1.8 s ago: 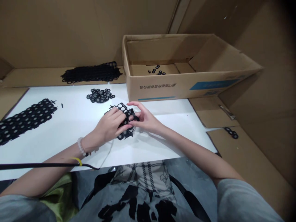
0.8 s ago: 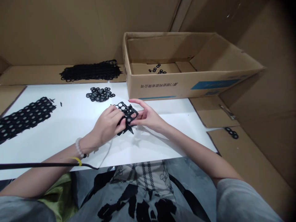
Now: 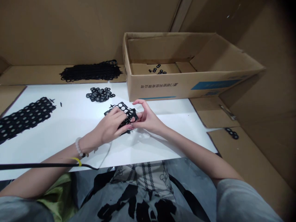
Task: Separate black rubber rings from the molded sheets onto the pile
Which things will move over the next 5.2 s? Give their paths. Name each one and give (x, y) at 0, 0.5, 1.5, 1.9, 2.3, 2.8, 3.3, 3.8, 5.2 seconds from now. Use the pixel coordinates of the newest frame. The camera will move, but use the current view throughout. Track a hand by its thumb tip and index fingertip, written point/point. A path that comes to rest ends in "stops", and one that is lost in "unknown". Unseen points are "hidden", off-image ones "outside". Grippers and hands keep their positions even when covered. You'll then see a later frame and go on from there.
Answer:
black perforated rubber sheet: (123, 117) (125, 121) (114, 126) (118, 131) (119, 129) (115, 127) (109, 126) (107, 131) (108, 132)
white pen-shaped craft knife: hidden hidden hidden (138, 116) (139, 113) (170, 118) (179, 135) (164, 138) (170, 139)
left hand: (131, 126)/(128, 125) (92, 88)/(95, 91) (96, 129)/(100, 116) (77, 112)/(74, 106) (95, 102)/(96, 99) (123, 124)/(124, 112) (138, 131)/(133, 110) (140, 129)/(138, 127) (141, 130)/(139, 129)
right hand: (130, 126)/(133, 106) (141, 114)/(134, 107) (134, 118)/(138, 117) (145, 125)/(141, 123) (138, 116)/(140, 111) (166, 110)/(159, 104) (161, 124)/(157, 121) (146, 132)/(145, 130) (149, 131)/(149, 132)

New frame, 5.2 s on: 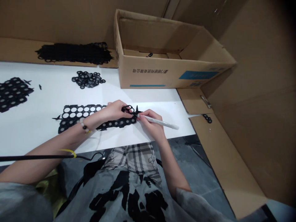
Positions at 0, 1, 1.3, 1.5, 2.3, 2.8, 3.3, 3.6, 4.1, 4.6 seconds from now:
black perforated rubber sheet: (98, 118) (98, 118) (100, 118) (102, 117) (102, 117) (102, 118) (104, 119) (104, 119) (106, 120) (107, 119)
white pen-shaped craft knife: (159, 121) (155, 123) (161, 121) (157, 121) (152, 124) (154, 124) (154, 123) (154, 123) (154, 124) (150, 124)

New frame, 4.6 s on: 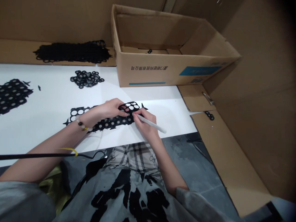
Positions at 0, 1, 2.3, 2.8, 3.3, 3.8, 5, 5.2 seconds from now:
black perforated rubber sheet: (106, 118) (114, 116) hidden (116, 113) (115, 113) (115, 113) (113, 116) (113, 116)
white pen-shaped craft knife: (150, 123) (160, 122) (149, 121) (161, 133) (149, 118) (148, 117) (144, 120) (143, 120)
right hand: (134, 114)/(134, 117) (140, 113)/(139, 114) (135, 113)/(134, 116) (144, 113)/(142, 112) (132, 113)/(131, 114) (131, 112)/(130, 114) (126, 115)/(125, 117) (126, 115)/(125, 117)

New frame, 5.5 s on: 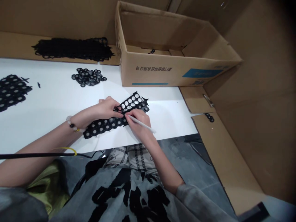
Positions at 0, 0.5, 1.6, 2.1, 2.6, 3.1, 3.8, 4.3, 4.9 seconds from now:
black perforated rubber sheet: (116, 116) (123, 114) (122, 113) (122, 113) (123, 112) (124, 111) (128, 110) stops
white pen-shaped craft knife: (141, 123) (152, 122) (152, 120) (147, 122) (151, 123) (144, 122) (153, 122) (142, 121) (139, 122)
left hand: (124, 115)/(118, 115) (124, 116)/(117, 112) (124, 116)/(120, 116) (126, 116)/(121, 117) (118, 117)/(114, 116) (119, 116)/(118, 116) (116, 115)/(112, 113) (118, 114)/(115, 113) (119, 114)/(117, 112)
right hand: (127, 115)/(126, 118) (137, 112)/(136, 115) (132, 114)/(132, 117) (130, 113)/(129, 117) (131, 114)/(130, 118) (126, 115)/(126, 119) (131, 112)/(130, 116) (124, 114)/(123, 117) (124, 113)/(124, 117)

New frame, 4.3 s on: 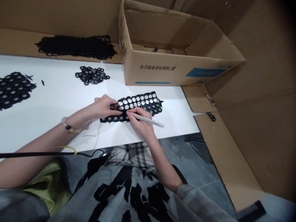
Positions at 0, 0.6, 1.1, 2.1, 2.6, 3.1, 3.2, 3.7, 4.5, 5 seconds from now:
black perforated rubber sheet: (131, 107) (132, 108) (132, 107) (133, 108) (137, 107) stops
white pen-shaped craft knife: (146, 119) (142, 120) (142, 120) (139, 119) (142, 119) (138, 120) (136, 120) (146, 118) (137, 118) (131, 121)
left hand: (121, 112)/(118, 111) (122, 112)/(120, 111) (117, 114)/(115, 112) (112, 115)/(107, 112) (116, 115)/(113, 113) (118, 114)/(115, 112) (119, 114)/(115, 112) (112, 114)/(107, 112) (113, 115)/(109, 114) (113, 115)/(110, 115)
right hand: (128, 112)/(127, 115) (127, 111)/(127, 115) (125, 113)/(124, 116) (124, 112)/(123, 116) (124, 113)/(123, 117) (123, 112)/(123, 116) (122, 112)/(122, 116) (126, 110)/(126, 114) (119, 112)/(118, 115) (117, 112)/(117, 117)

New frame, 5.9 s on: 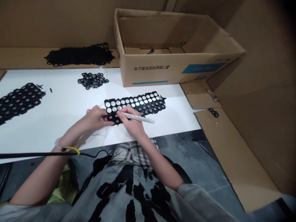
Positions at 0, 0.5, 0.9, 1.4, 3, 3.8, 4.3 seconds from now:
white pen-shaped craft knife: (136, 117) (133, 120) (130, 122) (140, 117) (144, 117) (140, 123) (138, 123)
right hand: (118, 112)/(119, 117) (116, 118)/(118, 123) (114, 118)/(116, 123) (121, 115)/(123, 119) (125, 116)/(127, 120) (122, 121)/(124, 126) (122, 121)/(124, 126)

